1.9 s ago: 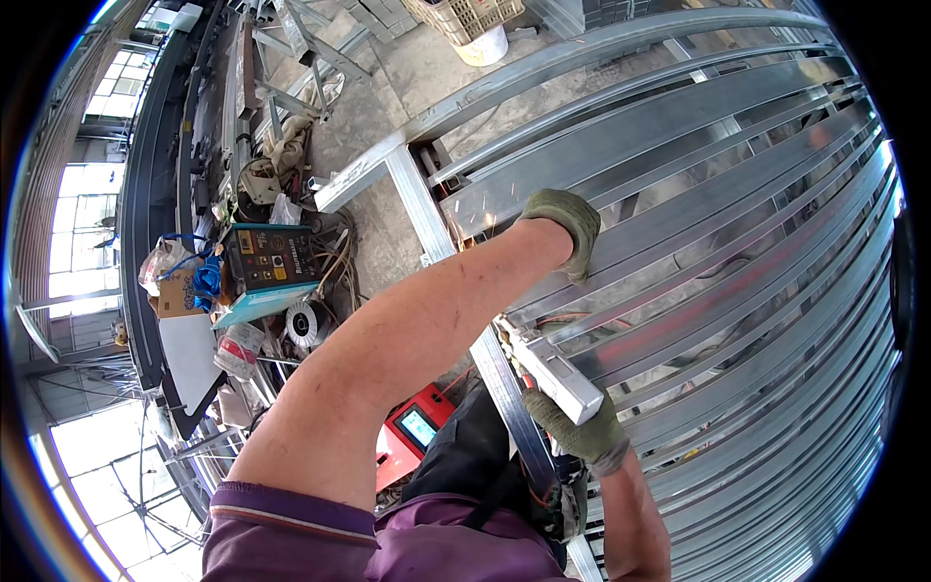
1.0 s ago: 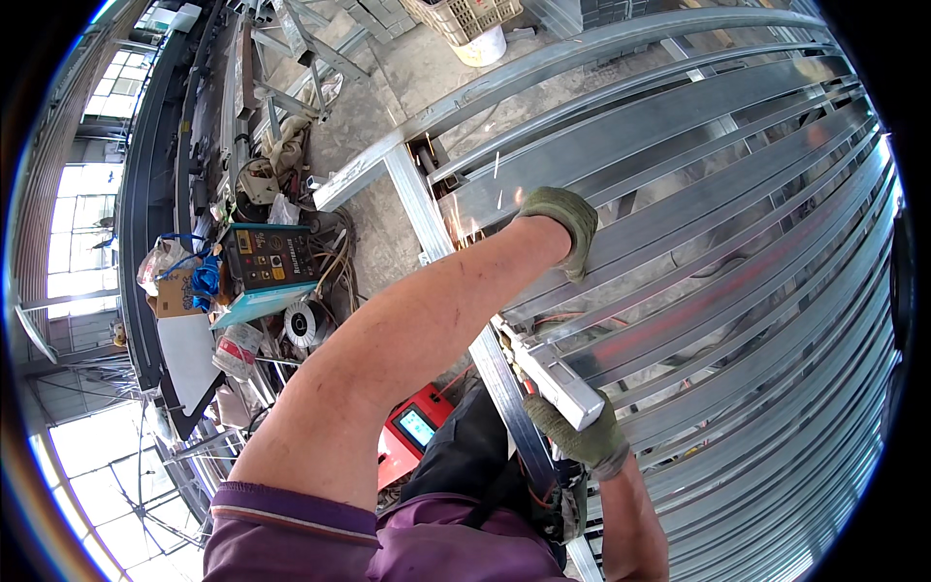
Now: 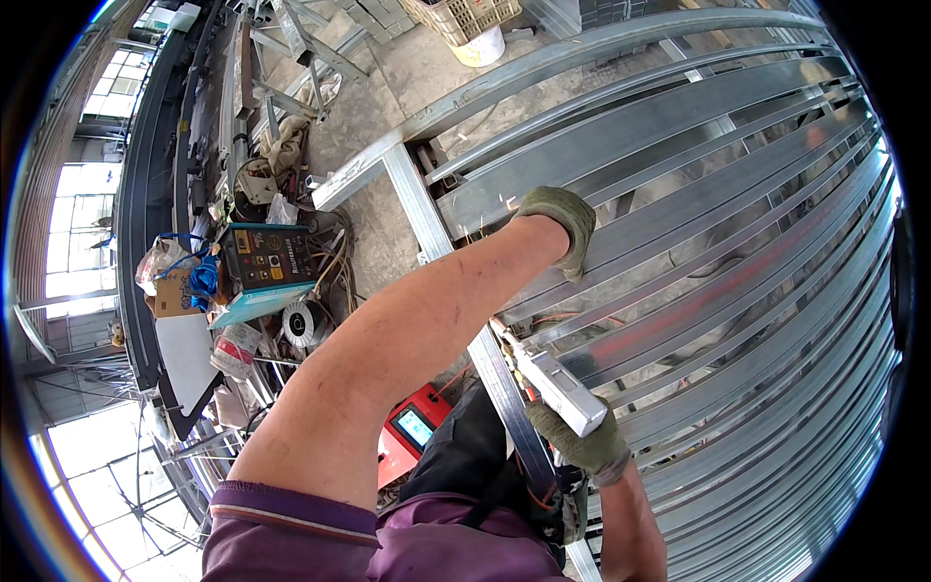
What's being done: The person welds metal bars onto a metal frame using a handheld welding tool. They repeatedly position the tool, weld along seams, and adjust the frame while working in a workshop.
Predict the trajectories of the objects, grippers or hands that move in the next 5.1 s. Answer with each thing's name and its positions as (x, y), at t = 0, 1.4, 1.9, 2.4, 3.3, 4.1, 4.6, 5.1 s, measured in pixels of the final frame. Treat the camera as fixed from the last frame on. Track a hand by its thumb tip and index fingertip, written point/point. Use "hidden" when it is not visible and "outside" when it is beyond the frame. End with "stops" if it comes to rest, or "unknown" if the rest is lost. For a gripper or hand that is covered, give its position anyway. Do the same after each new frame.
silver handheld laser welding gun: (561, 390) (563, 399) (564, 403) (565, 406) (532, 368) (577, 383) (571, 513) (648, 576)
left hand: (575, 276)/(563, 242) (574, 276)/(560, 243) (573, 276)/(560, 243) (573, 276)/(562, 240) (565, 251)/(541, 222) (421, 292)/(426, 284) (432, 288)/(440, 284) (444, 352)/(444, 343)
right hand: (532, 421)/(536, 396) (536, 432)/(541, 405) (537, 434)/(542, 408) (538, 435)/(545, 412) (511, 392)/(528, 355) (552, 402)/(578, 381) (533, 522)/(562, 508) (618, 572)/(640, 561)

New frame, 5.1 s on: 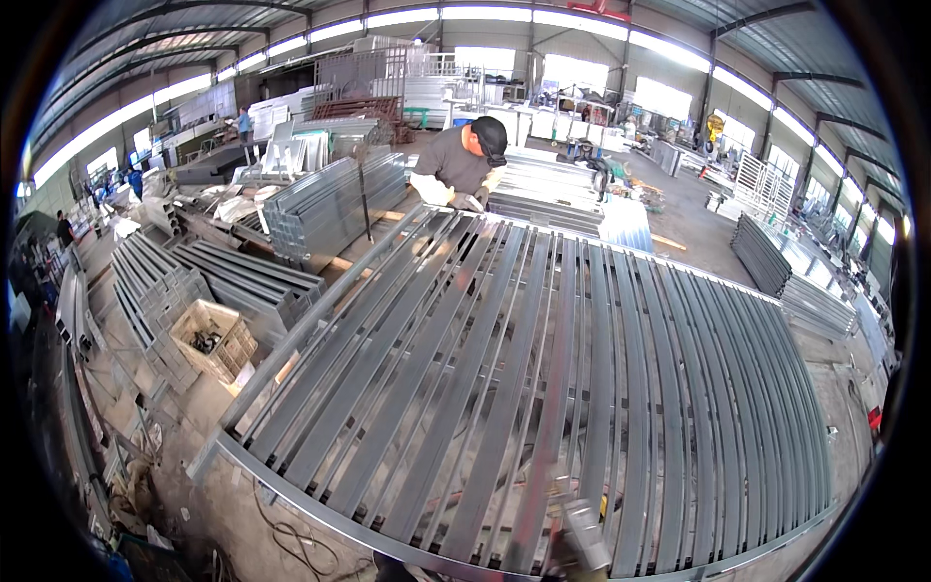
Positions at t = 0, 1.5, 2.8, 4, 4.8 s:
silver handheld laser welding gun: (583, 531) (484, 472) (389, 492) (371, 504) (373, 506)
left hand: (328, 574)/(326, 573) (295, 572)/(282, 568) (355, 471)/(342, 470) stops
right hand: (558, 555)/(559, 536) (483, 502)/(480, 487) (385, 509)/(381, 503) (365, 519)/(366, 517) (368, 521)/(369, 519)

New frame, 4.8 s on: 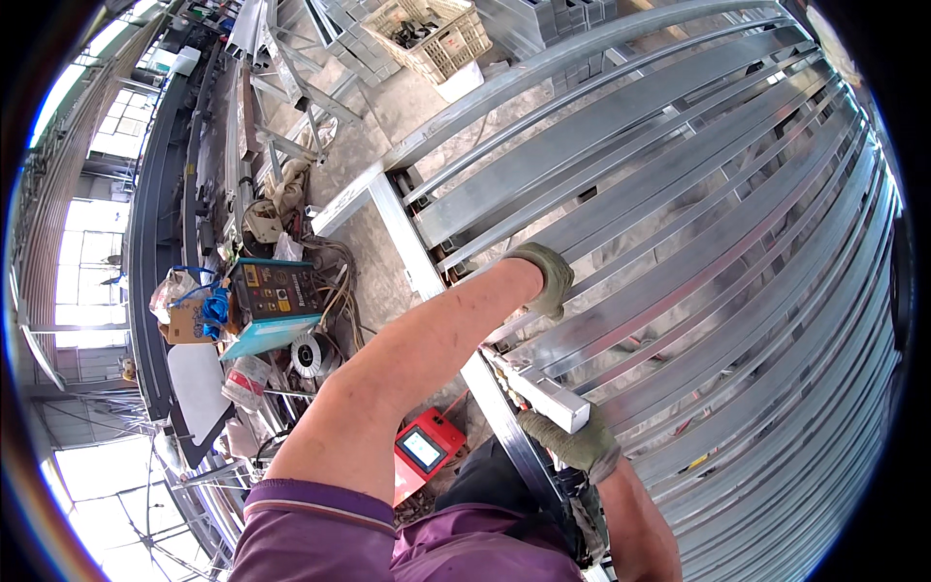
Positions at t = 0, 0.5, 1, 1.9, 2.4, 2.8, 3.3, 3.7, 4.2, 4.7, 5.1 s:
silver handheld laser welding gun: (545, 396) (548, 397) (552, 400) (559, 453) (575, 447) (561, 420) stops
left hand: (558, 315)/(540, 298) (557, 316)/(541, 297) (557, 315)/(539, 298) (589, 333)/(569, 313) (582, 343)/(569, 316) stops
right hand: (523, 424)/(528, 405) (526, 424)/(529, 404) (529, 428)/(532, 411) (536, 483)/(542, 459) (548, 478)/(556, 451) (537, 447)/(541, 420) (534, 446)/(538, 423) (532, 447)/(539, 427) (534, 449)/(540, 428) stops

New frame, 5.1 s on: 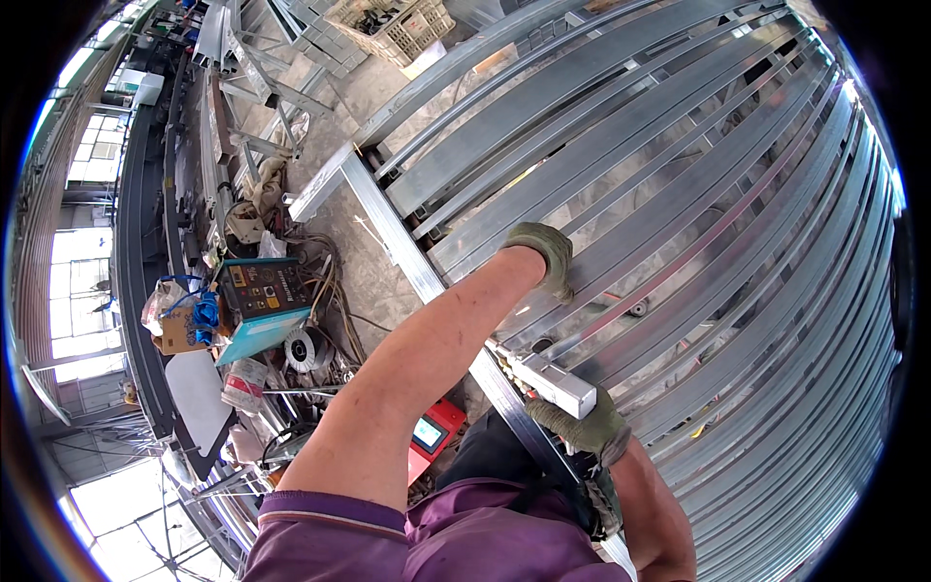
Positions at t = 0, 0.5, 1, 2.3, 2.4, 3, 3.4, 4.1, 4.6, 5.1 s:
silver handheld laser welding gun: (551, 383) (553, 384) (556, 387) (561, 394) (561, 394) (563, 399) (565, 401) (568, 405) (570, 409) (610, 428)
right hand: (531, 413)/(537, 392) (533, 413)/(538, 393) (535, 416)/(538, 394) (540, 424)/(545, 401) (540, 424)/(546, 401) (543, 428)/(547, 406) (544, 431)/(547, 410) (546, 435)/(552, 418) (548, 438)/(553, 417) (580, 459)/(585, 434)

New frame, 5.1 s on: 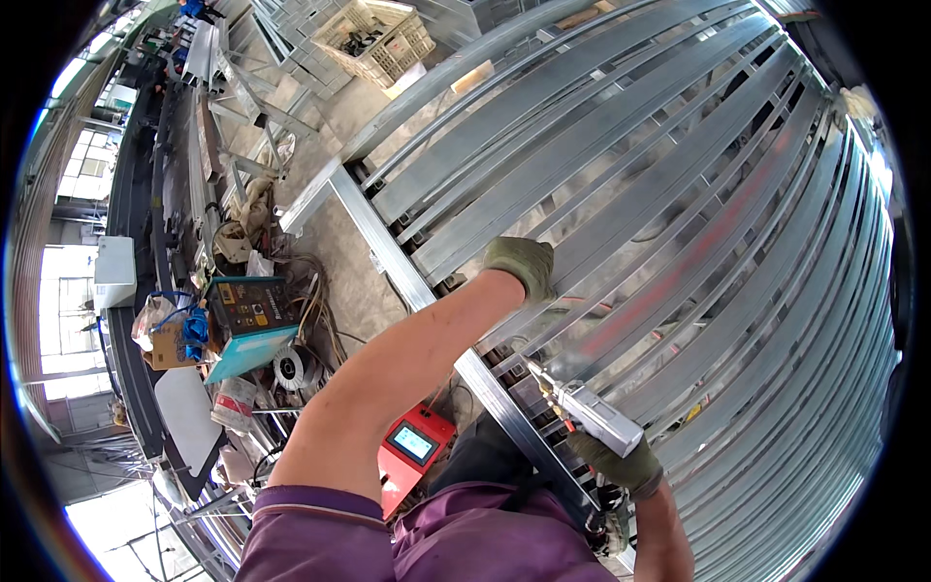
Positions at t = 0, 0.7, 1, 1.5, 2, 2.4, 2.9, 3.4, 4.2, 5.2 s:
silver handheld laser welding gun: (596, 416) (568, 413) (563, 414) (560, 415) (562, 418) (564, 420) (568, 424) (592, 437) (610, 461) (576, 424)
left hand: (556, 301)/(538, 262) (565, 328)/(587, 250) (565, 329)/(587, 249) unknown
right hand: (569, 448)/(572, 424) (549, 443)/(552, 419) (545, 442)/(547, 419) (541, 445)/(544, 422) (543, 447)/(546, 426) (545, 448)/(550, 428) (548, 450)/(552, 429) (567, 466)/(572, 446) (587, 487)/(591, 464) (559, 455)/(557, 428)

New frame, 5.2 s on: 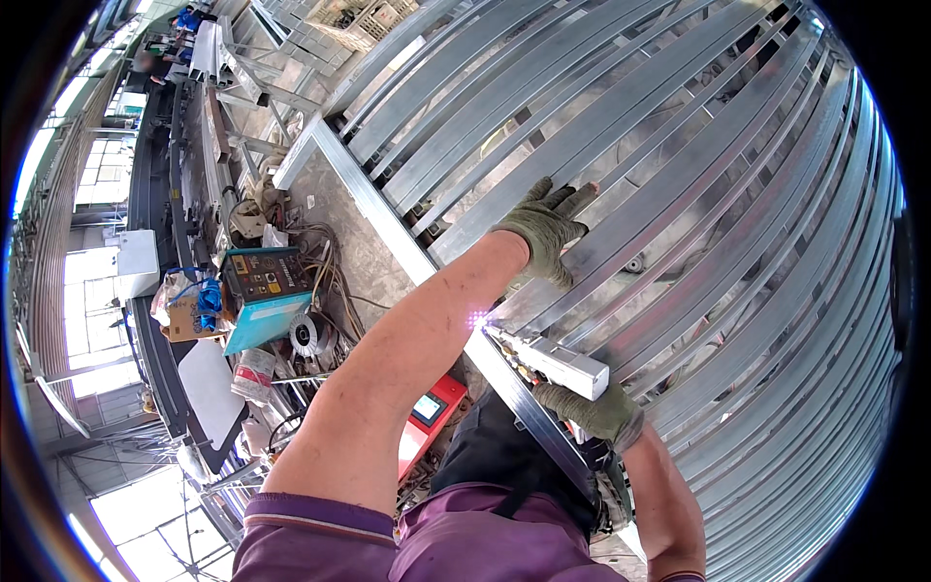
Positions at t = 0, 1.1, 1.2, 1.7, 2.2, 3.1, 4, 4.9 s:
silver handheld laser welding gun: (560, 364) (562, 369) (563, 370) (566, 374) (569, 377) (573, 383) (579, 391) (586, 399)
right hand: (539, 398)/(541, 370) (542, 404)/(543, 378) (542, 405)/(543, 379) (543, 409)/(545, 380) (547, 411)/(548, 385) (551, 417)/(552, 389) (557, 424)/(556, 393) (561, 432)/(562, 402)

